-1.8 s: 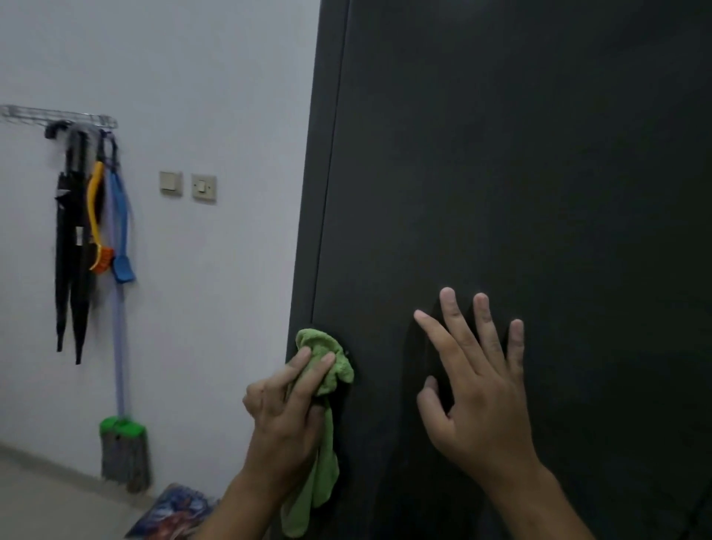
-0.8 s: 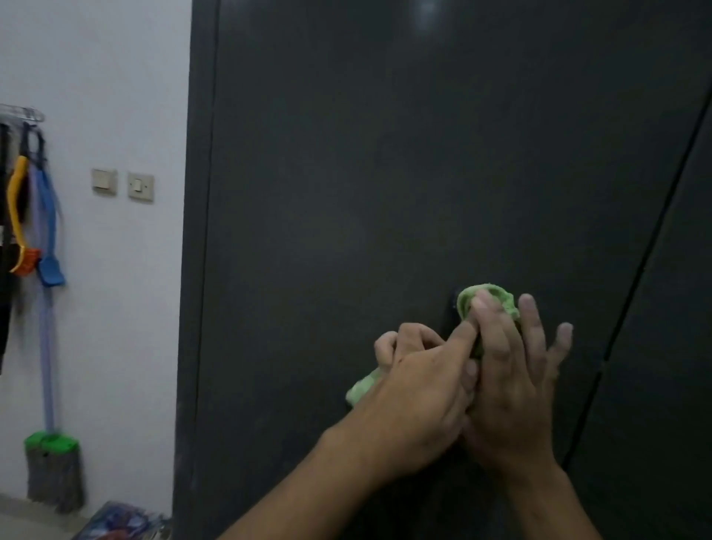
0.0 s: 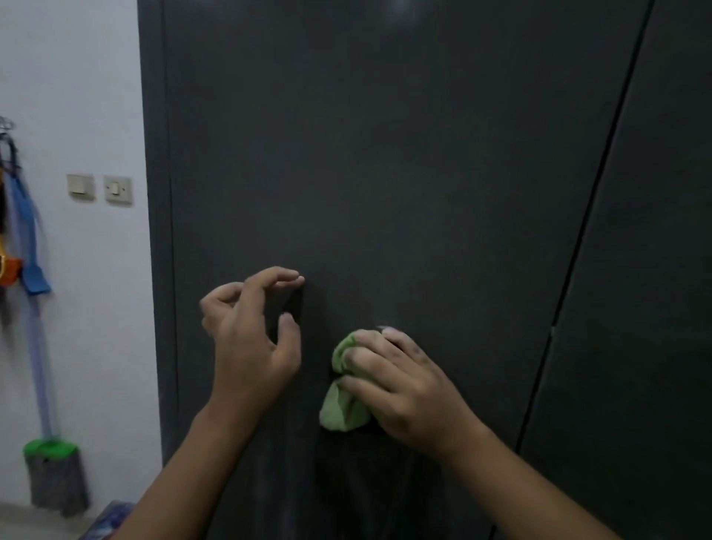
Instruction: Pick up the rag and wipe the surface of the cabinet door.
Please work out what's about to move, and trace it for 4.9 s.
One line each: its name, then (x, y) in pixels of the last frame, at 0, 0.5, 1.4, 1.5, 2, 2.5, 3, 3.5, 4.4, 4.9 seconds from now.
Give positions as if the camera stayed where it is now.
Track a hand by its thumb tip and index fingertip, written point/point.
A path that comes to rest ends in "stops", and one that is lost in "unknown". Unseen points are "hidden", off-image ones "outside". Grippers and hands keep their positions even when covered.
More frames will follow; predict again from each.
green and grey rag: (349, 384) (337, 273) (170, 488) (174, 509) (174, 503) (211, 464) (263, 478) (358, 408) (495, 419) (508, 507)
left hand: (286, 315)/(292, 271) (246, 337)/(229, 289) (122, 440)/(164, 425) (119, 452)/(160, 435) (151, 471)/(168, 453) (167, 491)/(179, 463) (179, 493)/(172, 468) (329, 485)/(323, 434) (488, 425)/(499, 386) (508, 501)/(551, 488)
right hand: (363, 374)/(351, 373) (320, 291)/(344, 235) (192, 474)/(159, 451) (197, 499)/(162, 483) (189, 490)/(157, 458) (231, 455)/(208, 439) (283, 473)/(266, 448) (365, 435)/(372, 375) (593, 458)/(596, 397) (600, 467)/(597, 398)

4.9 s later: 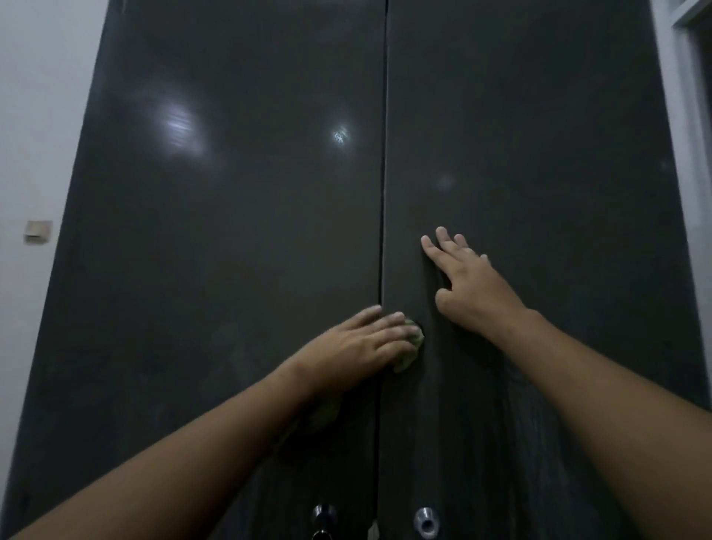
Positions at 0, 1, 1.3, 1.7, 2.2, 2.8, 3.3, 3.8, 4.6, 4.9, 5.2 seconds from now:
green and grey rag: (384, 362) (189, 333) (257, 344) (188, 364) (318, 294) (252, 497) (230, 482) (97, 364) (50, 499) outside (63, 481)
left hand: (382, 354)/(417, 333) (190, 270)/(200, 234) (256, 362)/(270, 328) (199, 309)/(215, 276) (323, 297)/(334, 262) (272, 469)/(308, 463) (246, 438)/(281, 393) (93, 369)/(99, 327) (44, 431)/(50, 388) (24, 525)/(37, 471) (90, 412)/(82, 370)
right hand: (445, 294)/(425, 234) (321, 313)/(325, 262) (320, 318)/(324, 265) (331, 319)/(324, 267) (345, 318)/(344, 265) (391, 372)/(351, 308) (352, 387)/(345, 315) (225, 424)/(231, 354) (208, 434)/(225, 363) (202, 437)/(225, 362) (201, 442)/(219, 362)

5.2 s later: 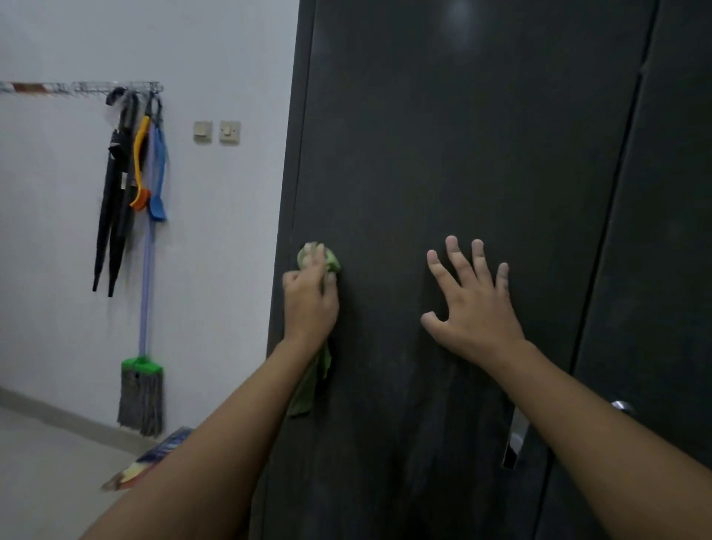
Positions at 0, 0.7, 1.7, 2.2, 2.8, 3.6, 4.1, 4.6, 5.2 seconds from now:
green and grey rag: (317, 323) (391, 379) (345, 395) (292, 365) (334, 395) (343, 377) (458, 357) (500, 372) (604, 301)
left hand: (329, 276)/(318, 243) (393, 338)/(413, 309) (271, 335)/(281, 318) (261, 361)/(273, 340) (275, 388)/(256, 368) (350, 376)/(344, 355) (476, 351)/(486, 309) (466, 384)/(503, 355) (606, 311)/(601, 269)
right hand: (426, 311)/(433, 249) (410, 379)/(414, 312) (334, 389)/(310, 364) (280, 350)/(262, 327) (341, 370)/(314, 345) (356, 379)/(331, 337) (521, 426)/(529, 411) (545, 461)/(531, 444) (544, 363)/(624, 294)

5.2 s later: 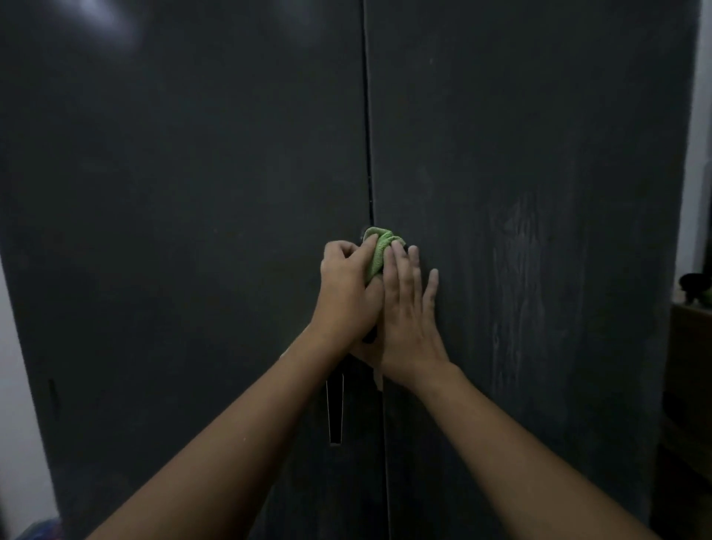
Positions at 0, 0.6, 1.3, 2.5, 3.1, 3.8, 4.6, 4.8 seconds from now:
green and grey rag: (378, 258) (357, 201) (327, 212) (381, 206) (445, 244) (498, 197) (571, 165) (535, 238)
left hand: (381, 268)/(373, 228) (297, 239)/(306, 195) (191, 258)/(187, 210) (272, 269)/(278, 213) (369, 212)/(383, 160) (363, 216)/(390, 160) (377, 224)/(389, 162) (377, 230)/(389, 165)
right hand: (339, 332)/(393, 248) (356, 200)/(358, 142) (320, 177)/(348, 136) (378, 191)/(367, 146) (445, 218)/(428, 184) (510, 173)/(505, 133) (578, 125)/(611, 86) (537, 201)/(542, 167)

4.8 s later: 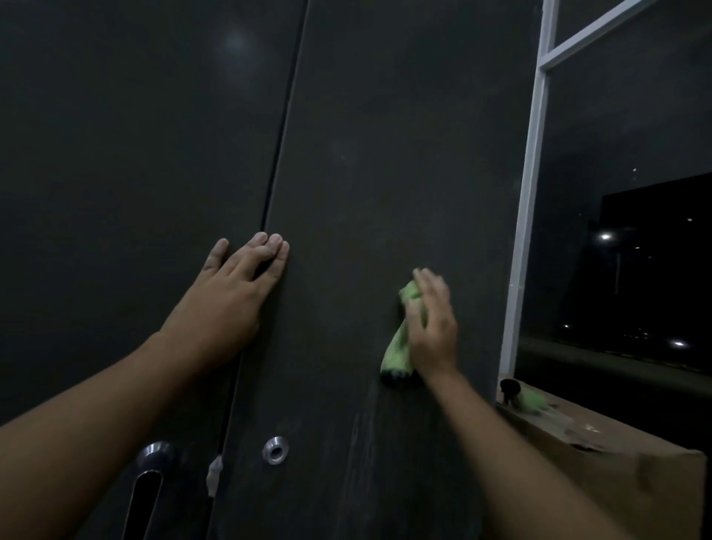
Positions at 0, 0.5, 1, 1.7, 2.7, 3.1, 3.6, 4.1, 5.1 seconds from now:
green and grey rag: (404, 334) (401, 309) (300, 223) (359, 64) outside (376, 12) (451, 29) (439, 158) (495, 184)
left hand: (256, 298)/(283, 235) (258, 312)/(287, 245) (281, 112)/(304, 99) (322, 13)/(348, 9) outside outside (354, 6)/outside (425, 58)/(433, 45) (415, 90)/(421, 77)
right hand: (409, 301)/(416, 272) (402, 274)/(423, 254) (293, 218)/(282, 189) (352, 52)/(360, 27) outside outside outside (425, 151)/(422, 128) (476, 180)/(474, 150)

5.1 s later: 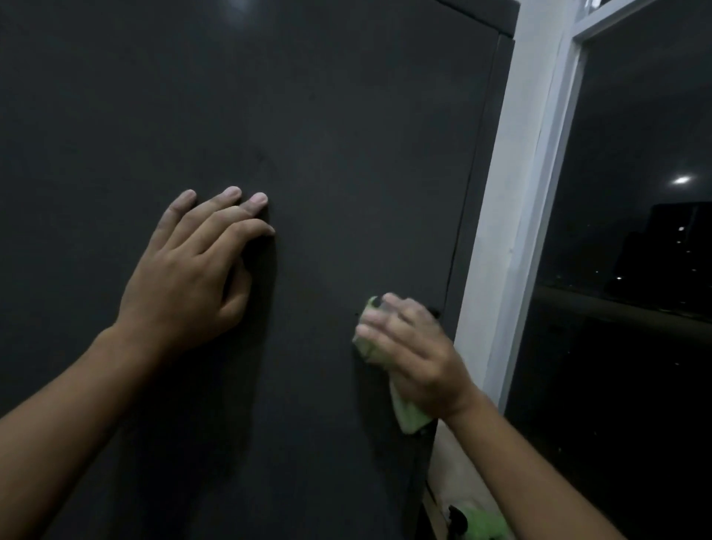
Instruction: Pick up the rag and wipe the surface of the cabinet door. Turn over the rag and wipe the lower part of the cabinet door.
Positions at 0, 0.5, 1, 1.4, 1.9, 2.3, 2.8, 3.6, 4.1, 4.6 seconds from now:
green and grey rag: (395, 367) (413, 389) (372, 366) outside (282, 515) (175, 504) (208, 457) (250, 203) (309, 336) (288, 431)
left hand: (240, 263)/(261, 227) (243, 299)/(257, 247) (241, 355)/(255, 303) (230, 480)/(244, 425) outside/(281, 519) (133, 511)/(140, 480) (245, 474)/(220, 424) (288, 192)/(280, 154) (338, 284)/(351, 256) (365, 464)/(394, 443)
right hand: (381, 341)/(364, 318) (402, 361)/(404, 335) (367, 335)/(378, 302) outside/(287, 495) (302, 537)/(311, 496) outside/(194, 521) outside/(275, 477) (422, 392)/(445, 355) (438, 404)/(431, 392) (428, 419)/(444, 387)

